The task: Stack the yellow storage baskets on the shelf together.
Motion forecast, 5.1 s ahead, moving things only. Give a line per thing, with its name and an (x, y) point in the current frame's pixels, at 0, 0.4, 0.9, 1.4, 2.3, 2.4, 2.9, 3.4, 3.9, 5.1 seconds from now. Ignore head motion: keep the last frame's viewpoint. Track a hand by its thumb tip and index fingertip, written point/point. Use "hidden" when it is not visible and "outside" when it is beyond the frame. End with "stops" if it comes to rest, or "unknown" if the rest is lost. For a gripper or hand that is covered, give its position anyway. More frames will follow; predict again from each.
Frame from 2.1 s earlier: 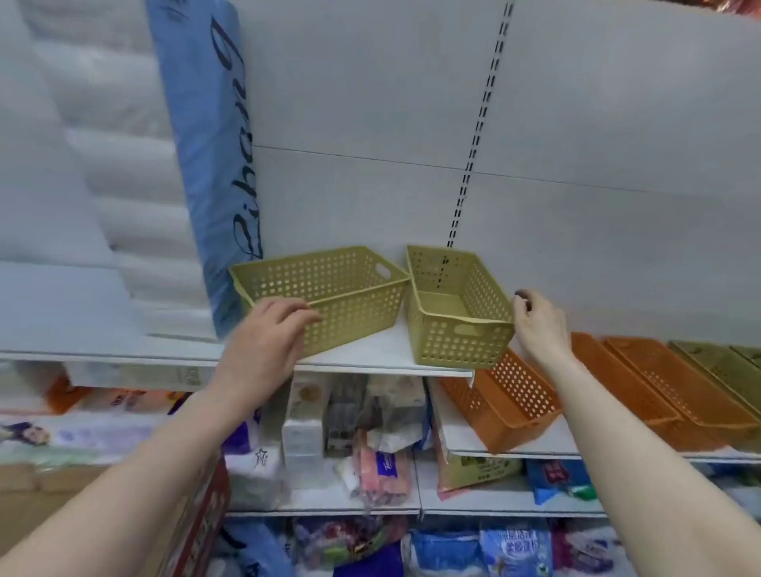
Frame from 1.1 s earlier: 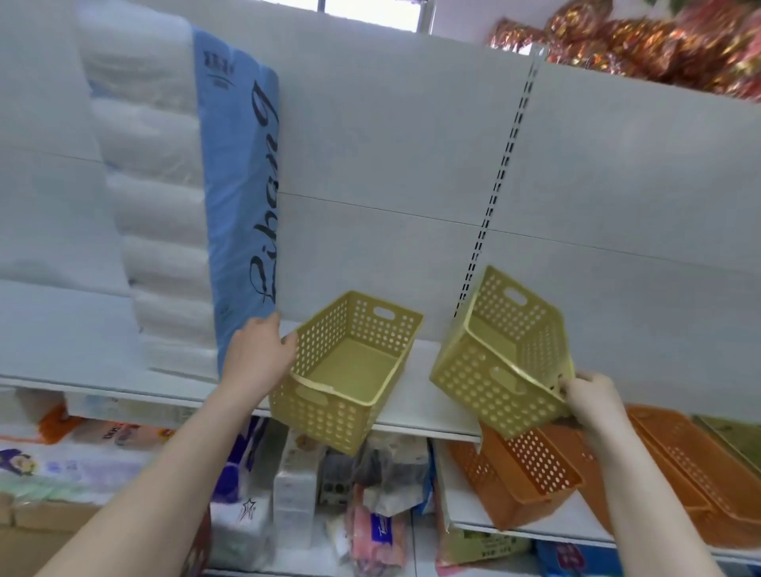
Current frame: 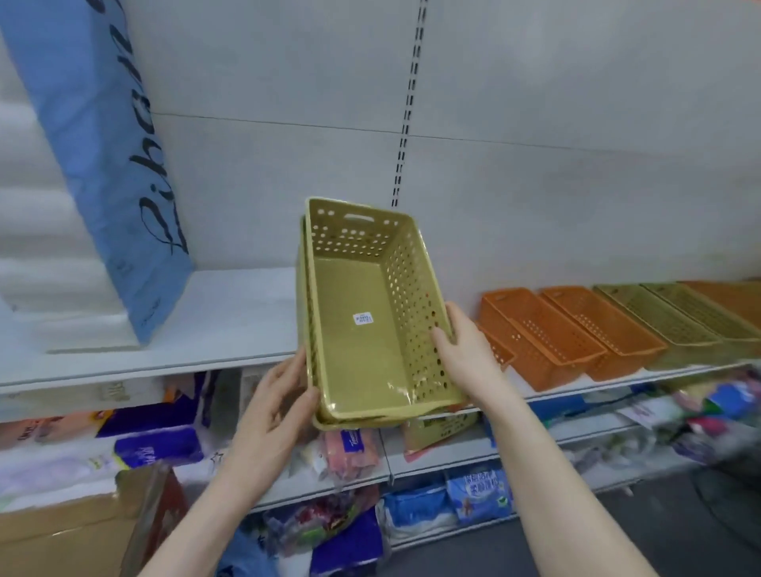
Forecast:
yellow perforated storage basket: (307, 333) (463, 419) (682, 419) (743, 355) (695, 348) (692, 350) (697, 367) (690, 364) (696, 361) (755, 336)
yellow perforated storage basket: (375, 315) (535, 431) outside (744, 348) (671, 309) (667, 312) (666, 323) (666, 321) (673, 320) (752, 330)
yellow perforated storage basket: (654, 321) (654, 321) (654, 321) (654, 321) (654, 321) (705, 350) (706, 367) (701, 368) (710, 364) outside
yellow perforated storage basket: (704, 316) (704, 316) (704, 316) (704, 316) (699, 315) (697, 317) (709, 315) (727, 324) (750, 294) (727, 294)
left hand: (320, 384)/(314, 336) (489, 406)/(474, 364) (759, 422)/(698, 372) (735, 340)/(706, 318) (661, 304)/(647, 302) (664, 313)/(646, 301) (669, 331)/(644, 303) (661, 330)/(639, 301) (659, 316)/(640, 302) (718, 281)/(707, 278)
right hand: (436, 326)/(425, 308) (593, 462)/(588, 431) outside outside (744, 317)/(731, 314) (742, 321)/(727, 311) (719, 315)/(710, 312) (745, 333)/(736, 332) outside (757, 305)/(740, 296)

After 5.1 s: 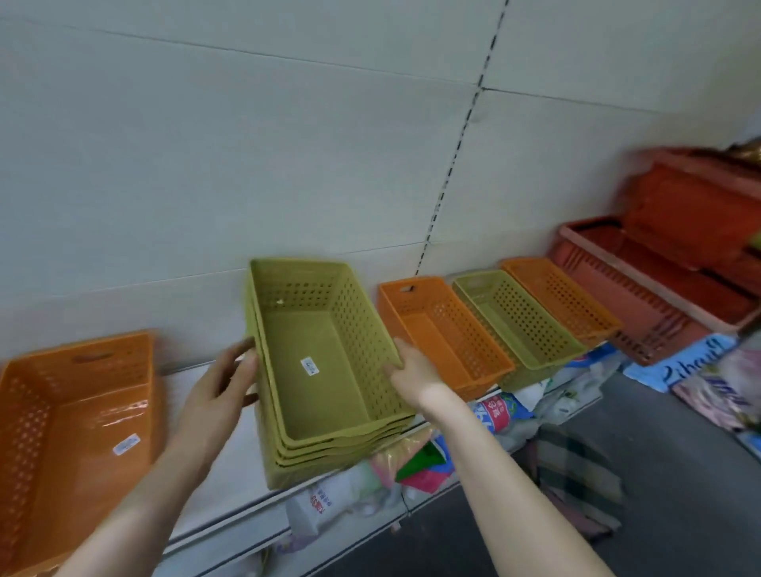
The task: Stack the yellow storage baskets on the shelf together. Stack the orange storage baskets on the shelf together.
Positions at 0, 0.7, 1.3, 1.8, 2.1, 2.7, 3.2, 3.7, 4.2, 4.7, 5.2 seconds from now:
yellow perforated storage basket: (339, 456) (568, 330) (552, 369) (535, 355) (517, 331) stops
yellow perforated storage basket: (337, 443) (570, 321) (552, 361) (536, 348) (519, 324) stops
yellow perforated storage basket: (333, 471) (561, 337) (548, 378) (528, 364) (512, 344) stops
yellow perforated storage basket: (327, 355) (543, 251) (504, 312) (486, 302) (478, 283) stops
yellow perforated storage basket: (517, 324) (517, 324) (517, 324) (528, 371) (508, 360) stops
left hand: (260, 350)/(264, 336) (533, 267)/(514, 253) (514, 321)/(498, 309) (492, 335)/(478, 315) (435, 361)/(423, 343) outside outside outside outside unknown
right hand: (389, 365)/(383, 341) (612, 259)/(599, 246) (568, 304)/(557, 296) (554, 298)/(546, 293) (535, 283)/(530, 261) (257, 539)/(233, 520) outside outside outside outside outside

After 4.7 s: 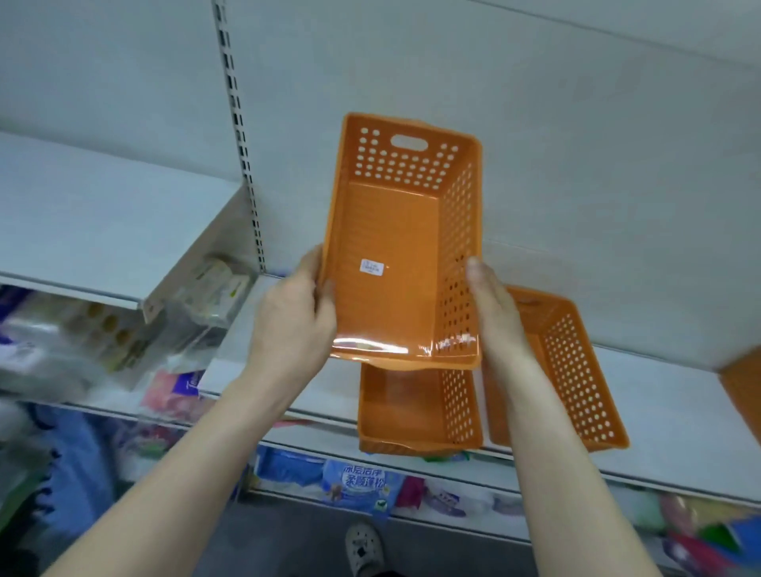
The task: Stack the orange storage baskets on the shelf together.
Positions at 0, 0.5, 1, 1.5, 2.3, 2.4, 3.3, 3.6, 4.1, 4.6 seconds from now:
orange perforated storage basket: (404, 244) (427, 348) (425, 368) (511, 281) (547, 361) (548, 363) (729, 421) (719, 415) (718, 413) (726, 487)
orange perforated storage basket: (419, 407) (419, 407) (414, 454) (457, 300) (618, 446) (614, 446) outside outside outside outside
orange perforated storage basket: (559, 369) (559, 369) (559, 369) (559, 369) (557, 454) (552, 455) (745, 518) (742, 513) (741, 509) (736, 510)
orange perforated storage basket: (744, 387) (744, 387) (744, 387) (744, 387) (744, 387) (744, 387) outside outside outside (708, 381)
left hand: (324, 272)/(332, 239) (366, 341)/(373, 350) (374, 346)/(387, 355) (401, 306)/(412, 305) (542, 335)/(537, 340) (542, 348)/(536, 349) (754, 387)/(721, 382) (755, 393)/(721, 384) (746, 382)/(727, 374) (723, 390)/(707, 377)
right hand: (464, 266)/(448, 268) (479, 363)/(471, 344) (474, 387)/(479, 365) (581, 302)/(578, 287) (612, 369)/(601, 360) (614, 369)/(603, 364) outside outside outside outside

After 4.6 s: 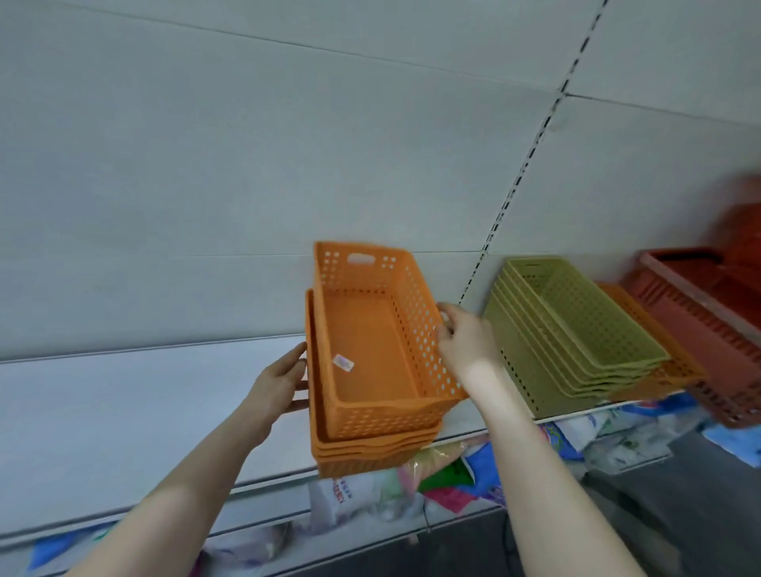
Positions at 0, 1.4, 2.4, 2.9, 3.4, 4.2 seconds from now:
yellow perforated storage basket: (561, 351) hidden (612, 385) (599, 397) (597, 406) (604, 421)
yellow perforated storage basket: (570, 338) hidden (615, 376) (604, 389) (600, 398) (603, 411)
yellow perforated storage basket: (553, 364) hidden (614, 393) (600, 404) (598, 413) (610, 429)
yellow perforated storage basket: (580, 315) (580, 315) (625, 317) (608, 325) (601, 331) (612, 344)
yellow perforated storage basket: (541, 387) (541, 387) (579, 407) (566, 418) (564, 426) (570, 441)
orange perforated storage basket: (371, 445) outside (724, 341) (681, 359) (658, 368) (695, 355)
orange perforated storage basket: (371, 457) outside (732, 348) (689, 366) (665, 374) (702, 363)
orange perforated storage basket: (369, 469) outside (735, 358) (692, 373) (669, 381) (709, 371)
orange perforated storage basket: (378, 339) outside (723, 280) (685, 304) (667, 309) outside
orange perforated storage basket: (660, 351) (660, 351) (660, 351) (660, 351) (680, 387) (714, 381)
left hand: (303, 355)/(310, 343) outside/(742, 282) (576, 344)/(558, 306) (565, 355)/(544, 312) (555, 366)/(530, 322) (555, 355)/(539, 328)
right hand: (443, 326)/(433, 309) outside (746, 294)/(742, 290) (679, 318)/(677, 318) (675, 319)/(665, 301) (633, 374)/(631, 374)

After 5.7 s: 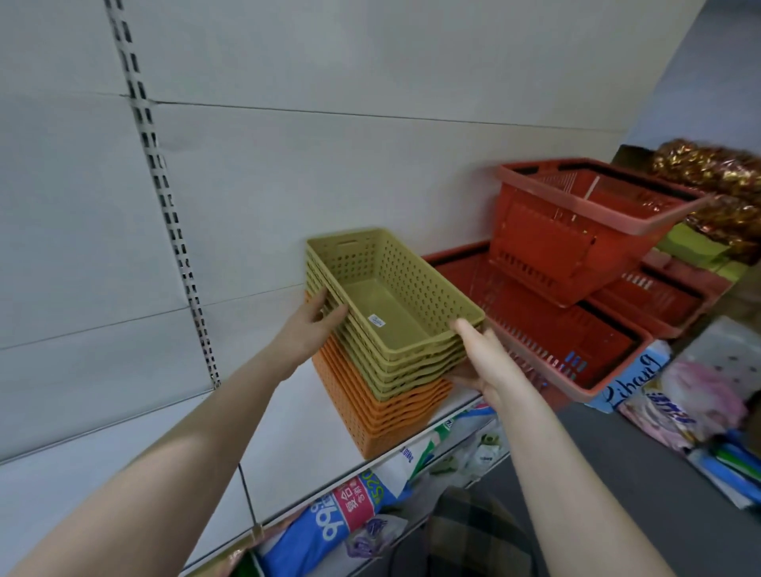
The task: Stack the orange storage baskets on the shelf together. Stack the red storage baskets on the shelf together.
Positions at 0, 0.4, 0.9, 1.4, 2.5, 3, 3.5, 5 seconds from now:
yellow perforated storage basket: (392, 366) (375, 361) (355, 341) (353, 317) (363, 321) stops
yellow perforated storage basket: (392, 355) (377, 349) (354, 331) (350, 308) (361, 310) stops
yellow perforated storage basket: (392, 378) (375, 371) (354, 352) (353, 328) (363, 332) stops
yellow perforated storage basket: (390, 295) (391, 294) (335, 290) (298, 276) (233, 279) stops
yellow perforated storage basket: (392, 390) (375, 383) (355, 362) (354, 338) (363, 342) stops
orange perforated storage basket: (375, 407) (363, 401) (357, 381) (363, 355) (365, 363) stops
orange perforated storage basket: (375, 418) (361, 410) (357, 391) (364, 363) (367, 372) stops
orange perforated storage basket: (375, 428) (360, 419) (358, 399) (365, 371) (369, 381) stops
orange perforated storage basket: (372, 396) (360, 389) (365, 371) (373, 343) (363, 354) stops
orange perforated storage basket: (378, 443) (359, 432) (356, 413) (367, 386) (382, 396) stops
red shopping basket: (585, 228) (585, 228) (585, 228) (585, 228) (649, 223) (635, 235) (558, 294) (525, 315)
red shopping basket: (553, 327) (553, 327) (553, 327) (553, 327) (538, 332) (544, 372) (545, 394) (545, 394)
red shopping basket: (660, 295) (660, 295) (660, 295) (660, 295) (660, 295) (660, 295) (660, 295) (612, 287)
left hand: (349, 299)/(331, 284) (337, 322)/(318, 292) (295, 341)/(273, 327) (299, 327)/(279, 321) (528, 334)/(502, 314) (524, 334)/(513, 331) (514, 312)/(525, 329) (585, 284)/(555, 276)
right hand: (447, 317)/(464, 321) (426, 339)/(466, 309) (421, 274)/(419, 263) (409, 259)/(403, 243) (660, 196)/(641, 214) (676, 224)/(666, 227) (582, 256)/(571, 259) (618, 256)/(612, 254)

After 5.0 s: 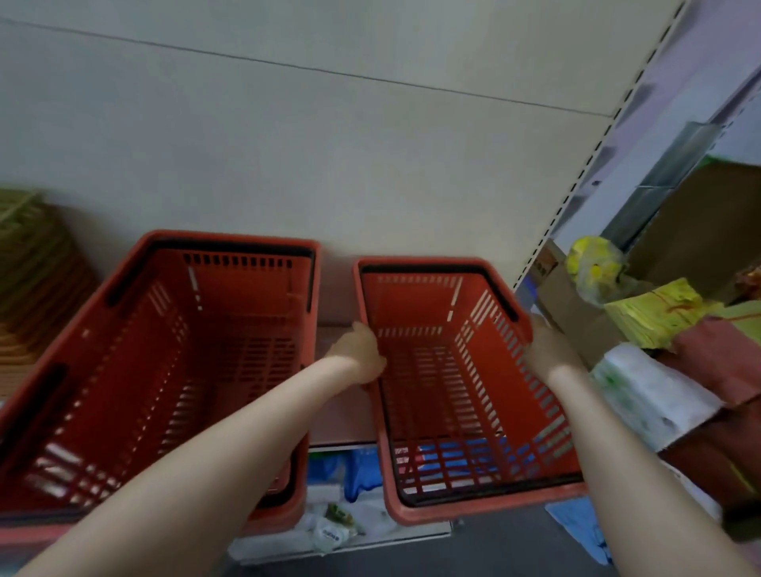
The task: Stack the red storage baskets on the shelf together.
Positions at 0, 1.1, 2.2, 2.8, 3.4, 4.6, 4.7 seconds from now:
red shopping basket: (172, 369) (172, 369) (185, 516) hidden hidden hidden hidden
red shopping basket: (276, 521) (276, 521) (224, 520) hidden hidden hidden hidden
red shopping basket: (458, 381) hidden (114, 384) outside hidden hidden hidden
left hand: (381, 358)/(353, 329) outside (53, 340)/(67, 293) outside unknown
right hand: (515, 333)/(518, 328) (319, 27)/outside (295, 336)/(309, 321) (171, 486)/(203, 423) outside unknown

